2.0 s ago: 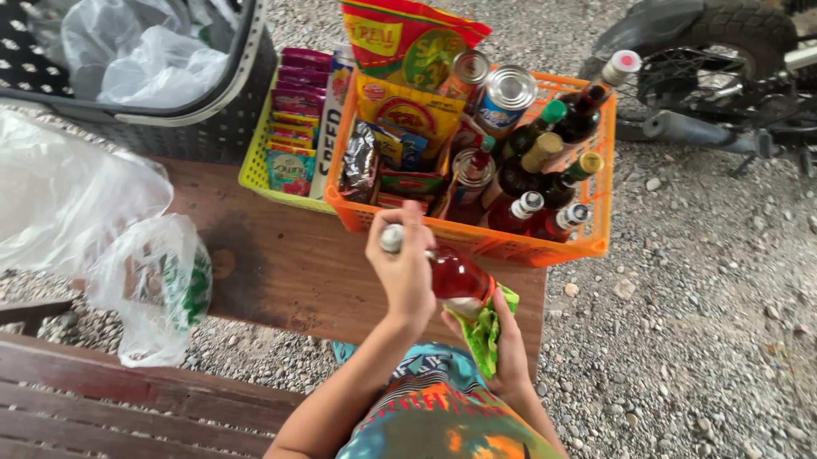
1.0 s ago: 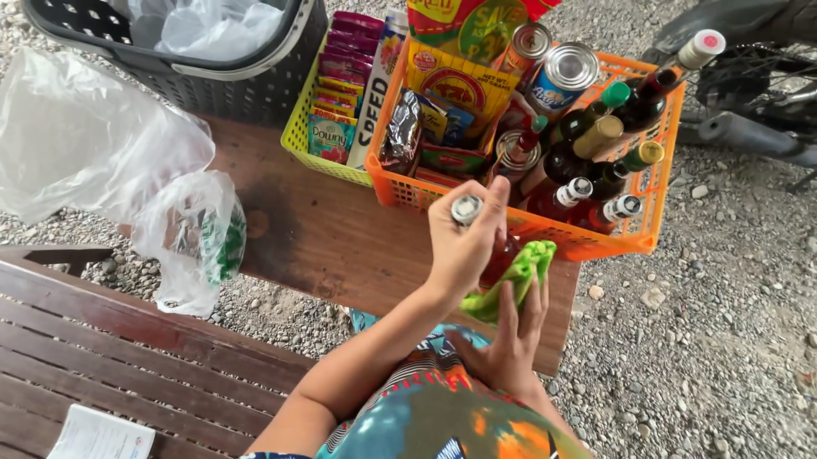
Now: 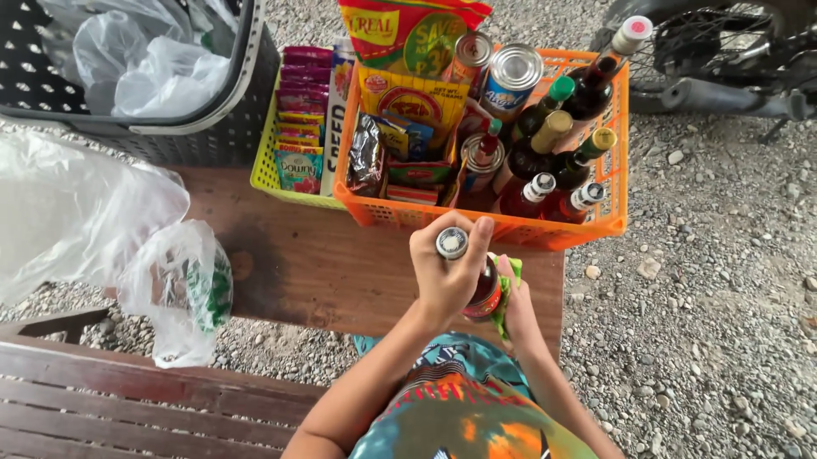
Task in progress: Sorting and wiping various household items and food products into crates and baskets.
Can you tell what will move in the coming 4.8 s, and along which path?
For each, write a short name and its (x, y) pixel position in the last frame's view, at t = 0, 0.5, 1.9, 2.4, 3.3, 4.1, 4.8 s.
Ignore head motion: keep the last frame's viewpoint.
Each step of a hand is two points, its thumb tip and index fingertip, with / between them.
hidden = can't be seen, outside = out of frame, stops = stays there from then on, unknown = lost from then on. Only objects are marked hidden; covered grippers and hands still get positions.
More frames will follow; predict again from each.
red Kulafu glass bottle: (477, 283) (444, 254) (441, 238) (457, 248) (471, 314) (470, 272) (445, 231)
green cleaning cloth: (508, 291) (479, 268) (483, 301) (529, 284) (519, 339) (490, 331) (505, 299)
left hand: (489, 221)/(483, 246) (410, 186)/(419, 218) (355, 180)/(366, 213) (376, 186)/(387, 212) (491, 221)/(463, 238) (481, 312)/(496, 228) (466, 285)/(450, 250)
right hand: (508, 259)/(480, 260) (446, 289)/(481, 261) (494, 290)/(487, 265) (455, 300)/(487, 289) (531, 289)/(449, 299) (501, 276)/(461, 278) (501, 315)/(524, 264)

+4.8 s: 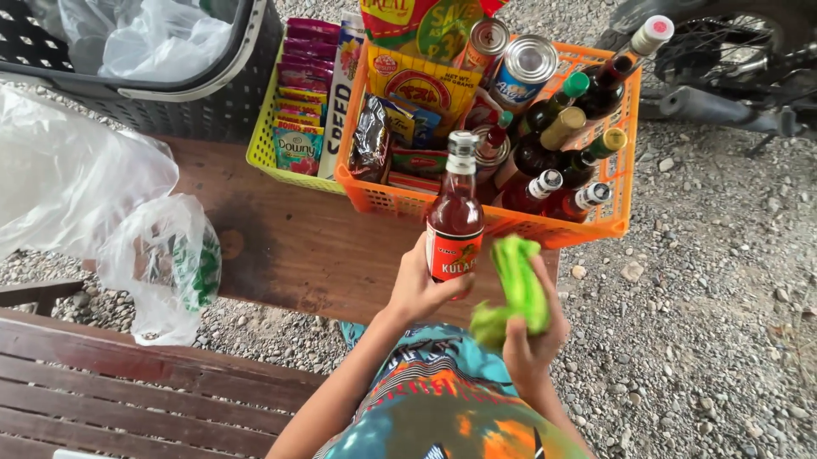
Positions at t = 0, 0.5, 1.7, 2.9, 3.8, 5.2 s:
red Kulafu glass bottle: (456, 219) (506, 267) (500, 271) (517, 296) (504, 295) (465, 309)
green cleaning cloth: (514, 293) (530, 255) (525, 243) (542, 274) (577, 258) (501, 294)
left hand: (473, 276)/(458, 239) (496, 324)/(481, 280) (502, 326)/(470, 288) (505, 359)/(505, 305) (505, 318)/(517, 280) (471, 265)/(478, 307)
right hand: (511, 309)/(536, 259) (511, 231)/(525, 216) (501, 223)/(528, 216) (543, 262)/(536, 242) (589, 234)/(580, 242) (508, 285)/(503, 269)

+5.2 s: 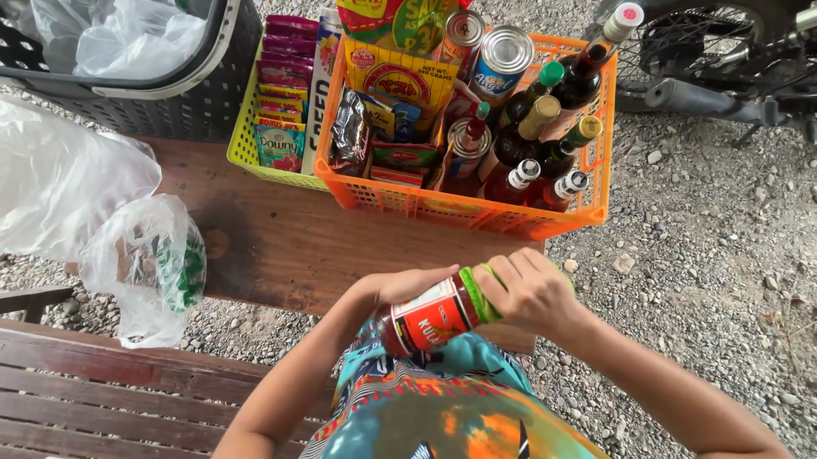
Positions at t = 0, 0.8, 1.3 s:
red Kulafu glass bottle: (449, 309) (461, 315) (459, 280)
green cleaning cloth: (483, 292) (512, 349) (535, 316)
left hand: (455, 265)/(463, 306) (463, 315)/(453, 284) (447, 291)/(452, 261)
right hand: (490, 282)/(484, 267) (486, 352)/(464, 333) (514, 267)/(513, 314)

